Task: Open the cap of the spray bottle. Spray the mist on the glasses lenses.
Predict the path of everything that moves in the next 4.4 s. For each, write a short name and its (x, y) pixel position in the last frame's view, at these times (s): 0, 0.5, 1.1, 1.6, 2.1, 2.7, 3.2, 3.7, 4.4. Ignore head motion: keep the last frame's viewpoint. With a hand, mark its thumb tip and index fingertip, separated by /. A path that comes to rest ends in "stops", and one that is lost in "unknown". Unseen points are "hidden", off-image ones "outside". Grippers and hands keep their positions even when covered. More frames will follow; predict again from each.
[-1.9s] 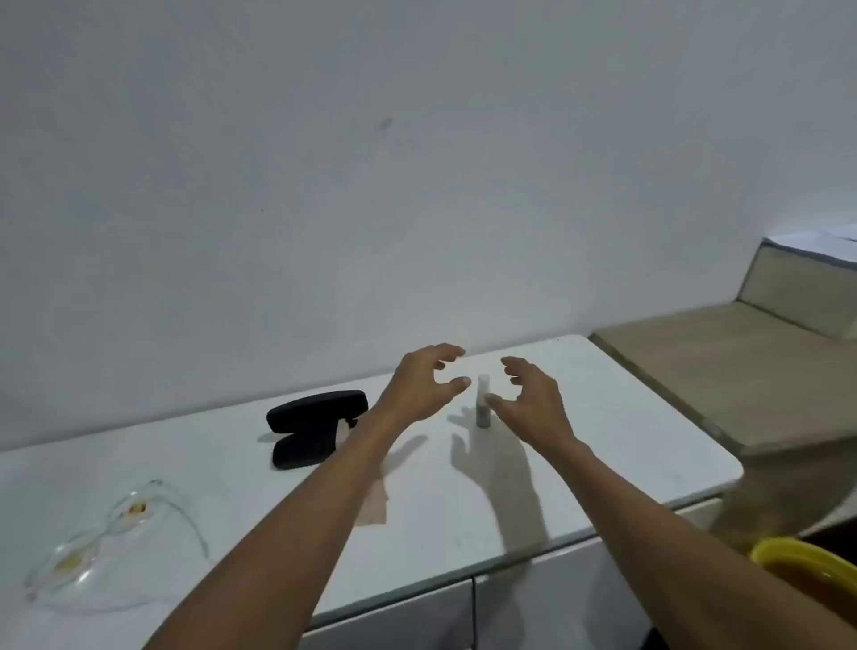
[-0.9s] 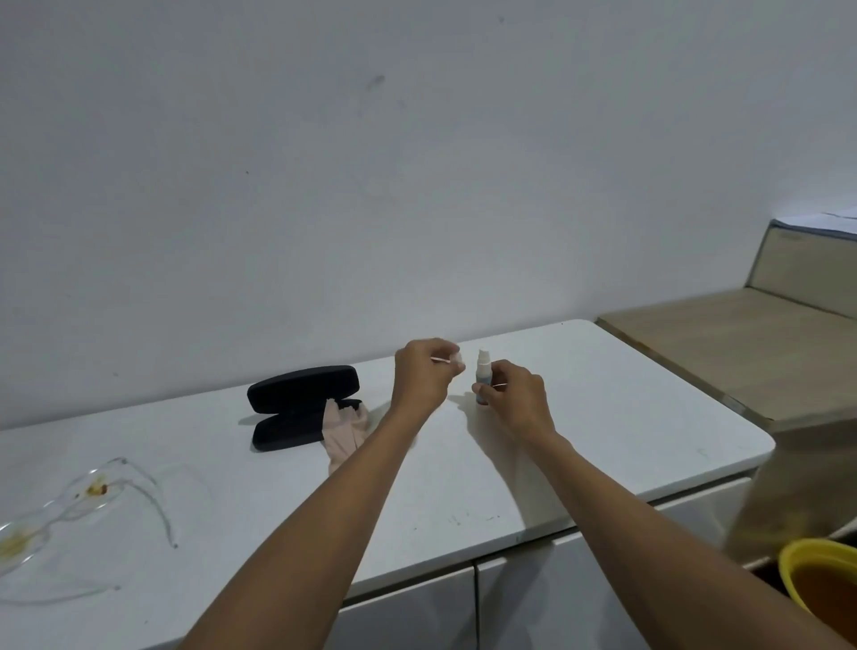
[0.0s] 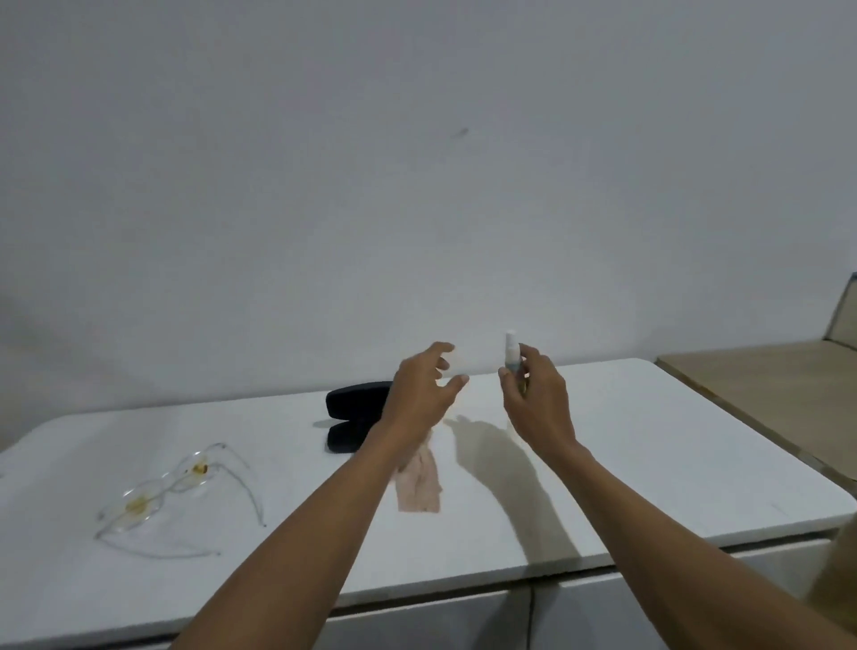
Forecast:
small spray bottle: (513, 359) (306, 380) (231, 415) (269, 403) (258, 434) (223, 425) (231, 420) (243, 412) (259, 401)
clear-framed glasses: (169, 488) (169, 488) (141, 500) (143, 497) (137, 457) (153, 434) (151, 433) (151, 425) (112, 414)
left hand: (466, 375)/(453, 348) (194, 428)/(197, 414) (97, 537)/(115, 519) (98, 503)/(105, 492) (88, 474)/(89, 472) (97, 448)/(98, 440) (99, 445)/(97, 439) (99, 437)/(99, 431) (57, 430)/(54, 423)
right hand: (508, 370)/(510, 357) (309, 386)/(289, 326) (231, 421)/(217, 379) (270, 410)/(254, 368) (253, 435)/(240, 403) (216, 424)/(204, 385) (229, 418)/(226, 395) (164, 441)/(147, 395) (254, 390)/(249, 368)

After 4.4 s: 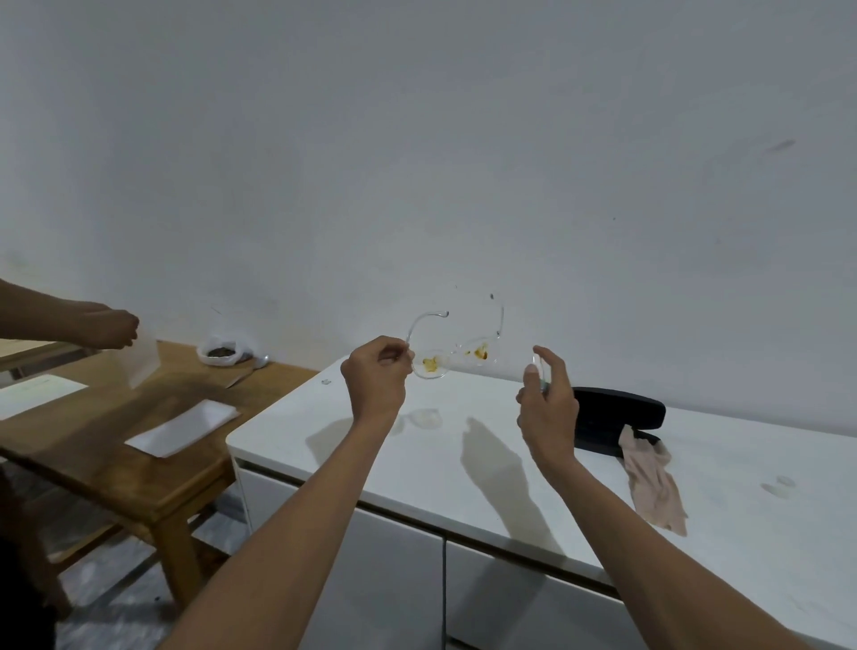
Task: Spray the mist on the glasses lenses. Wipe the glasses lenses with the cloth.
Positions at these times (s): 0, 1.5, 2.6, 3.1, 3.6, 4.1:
small spray bottle: (541, 375) (463, 381) (816, 431) outside outside outside
clear-framed glasses: (454, 355) (472, 333) (555, 369) (596, 386) (581, 378) (555, 372)
left hand: (407, 358)/(408, 353) (422, 335)/(422, 328) (507, 366)/(508, 359) (544, 379)/(549, 373) (529, 373)/(532, 367) (504, 368)/(507, 360)
right hand: (535, 365)/(531, 347) (464, 361)/(453, 347) (797, 422)/(809, 415) (839, 495)/(850, 484) (784, 426)/(818, 397) (651, 502)/(635, 497)

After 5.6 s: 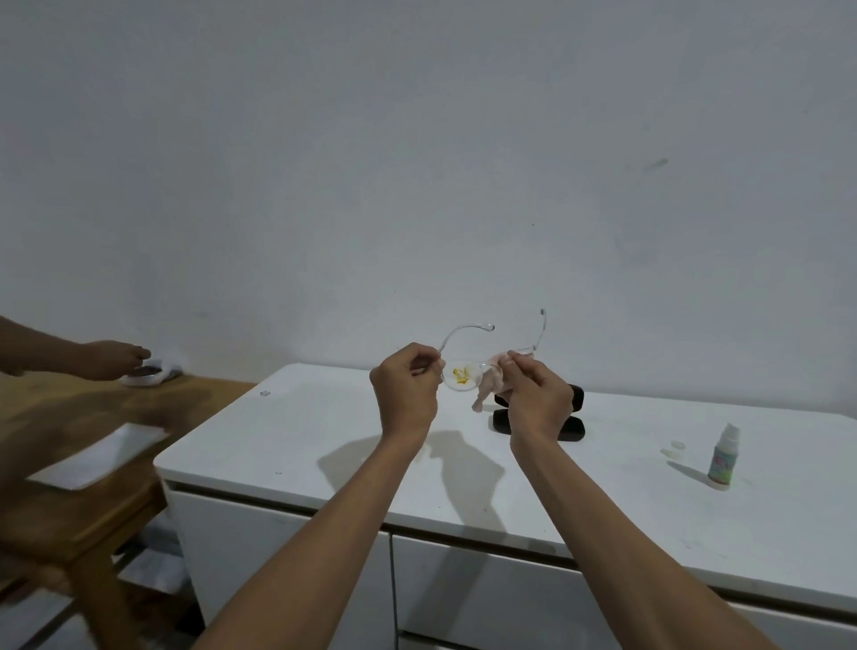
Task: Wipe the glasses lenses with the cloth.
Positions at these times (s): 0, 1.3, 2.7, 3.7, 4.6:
clear-framed glasses: (483, 367) (473, 380) (500, 373) (490, 372) (489, 381)
beige cleaning cloth: (493, 379) (487, 404) (517, 370) (510, 375) (509, 408)
left hand: (438, 365)/(440, 362) (424, 371)/(423, 372) (450, 372)/(452, 373) (440, 369)/(442, 373) (440, 375)/(440, 377)
right hand: (503, 361)/(504, 358) (488, 384)/(491, 388) (532, 354)/(532, 351) (521, 358)/(525, 355) (515, 387)/(512, 383)

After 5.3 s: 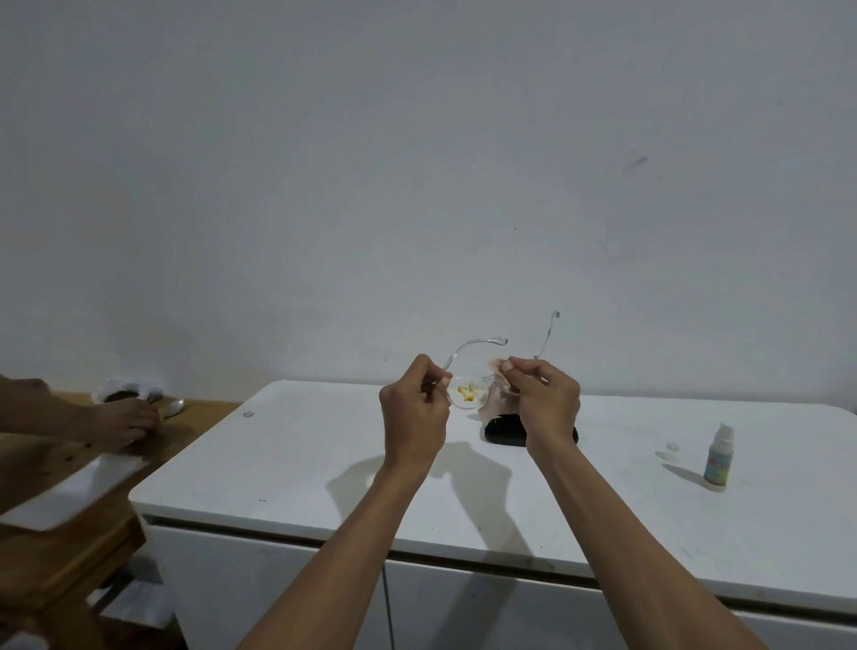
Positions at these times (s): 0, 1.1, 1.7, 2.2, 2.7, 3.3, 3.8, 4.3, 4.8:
clear-framed glasses: (487, 385) (473, 369) (465, 375) (490, 366) (481, 376) (482, 363) (473, 371) (480, 351) (462, 355)
beige cleaning cloth: (497, 393) (445, 393) (435, 405) (455, 383) (444, 404) (454, 387) (440, 399) (452, 369) (434, 395)
left hand: (437, 383)/(440, 387) (425, 381)/(426, 391) (415, 387)/(418, 390) (437, 384)/(439, 387) (427, 383)/(426, 389) (437, 381)/(436, 389) (422, 378)/(422, 383) (433, 362)/(429, 371) (410, 365)/(407, 371)
right hand: (502, 364)/(506, 365) (455, 383)/(458, 381) (439, 398)/(433, 394) (463, 377)/(464, 371) (442, 391)/(438, 388) (462, 379)/(463, 368) (440, 390)/(435, 380) (453, 362)/(456, 351) (441, 381)/(430, 373)

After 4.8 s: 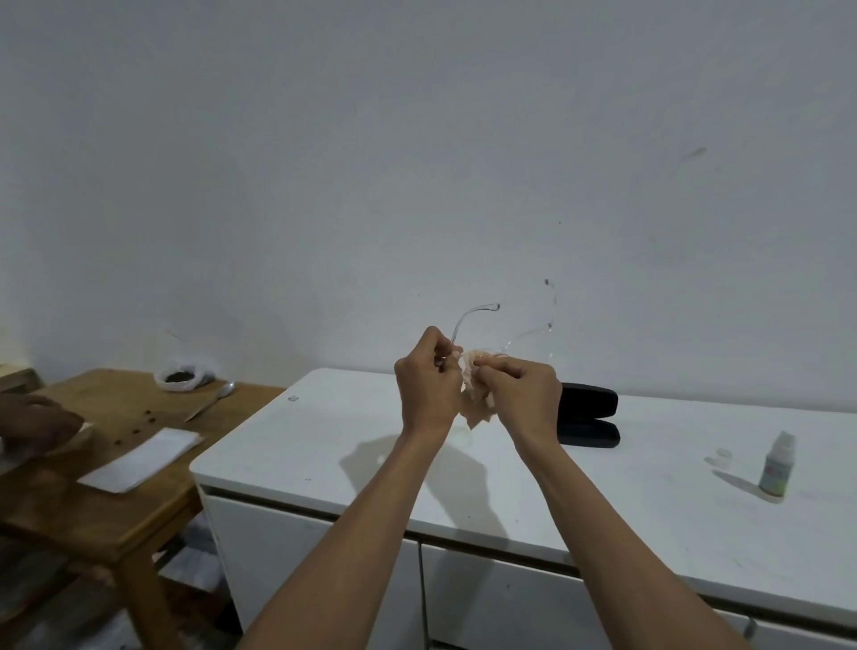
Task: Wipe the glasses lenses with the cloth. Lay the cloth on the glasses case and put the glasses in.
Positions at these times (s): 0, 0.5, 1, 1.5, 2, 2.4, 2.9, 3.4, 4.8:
clear-framed glasses: (505, 348) (510, 338) (517, 355) (520, 362) (491, 365) (449, 358) (389, 416) (390, 429) (400, 430)
beige cleaning cloth: (475, 386) (482, 363) (484, 375) (483, 392) (468, 395) (478, 405) (509, 408) (499, 416) (566, 395)
left hand: (452, 357)/(449, 361) (467, 349)/(464, 361) (467, 364)/(466, 371) (461, 365)/(464, 370) (439, 367)/(442, 372) (401, 366)/(407, 358) (351, 420)/(361, 423) (340, 459)/(357, 438) (573, 342)/(569, 348)
right hand: (483, 373)/(473, 365) (487, 350)/(488, 342) (484, 369)/(484, 357) (493, 364)/(492, 358) (464, 385)/(460, 378) (484, 393)/(476, 387) (515, 391)/(510, 386) (507, 400)/(501, 398) (586, 370)/(591, 360)

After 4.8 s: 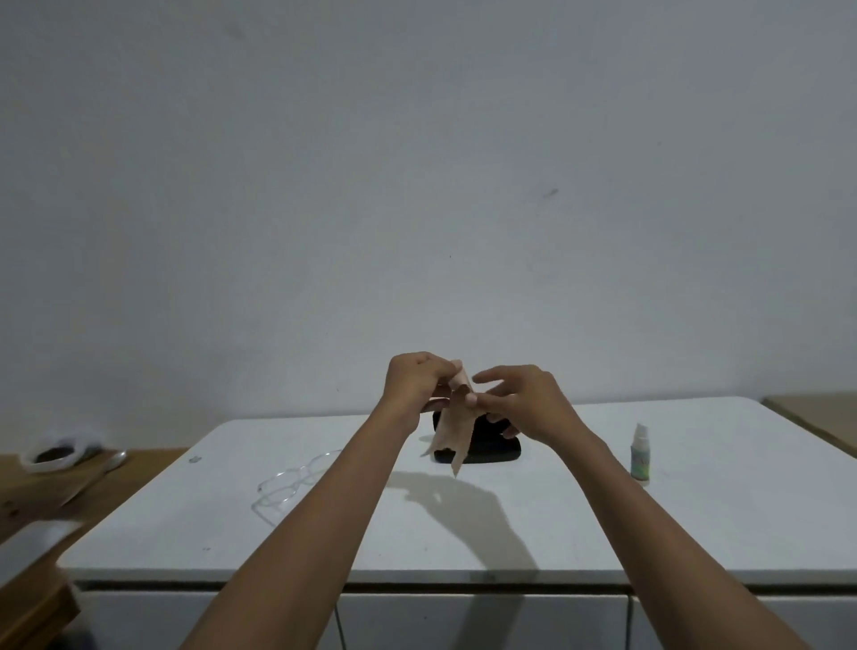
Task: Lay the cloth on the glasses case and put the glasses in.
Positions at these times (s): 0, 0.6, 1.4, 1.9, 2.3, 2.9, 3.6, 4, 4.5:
beige cleaning cloth: (455, 420) (471, 427) (469, 440) (461, 431) (457, 455) (471, 443) (478, 512) stops
left hand: (457, 369)/(454, 375) (455, 365)/(443, 380) (446, 393)/(451, 392) (422, 409)/(436, 395) (420, 407)/(430, 409) (435, 424)/(442, 422) (462, 500)/(444, 513) (445, 470)/(444, 475) (440, 476)/(442, 466)
right hand: (469, 393)/(475, 383) (479, 380)/(479, 396) (477, 387)/(489, 405) (493, 393)/(492, 405) (491, 421)/(485, 424) (508, 426)/(500, 427) (514, 488)/(522, 505) (507, 466)/(498, 468) (505, 461)/(506, 471)

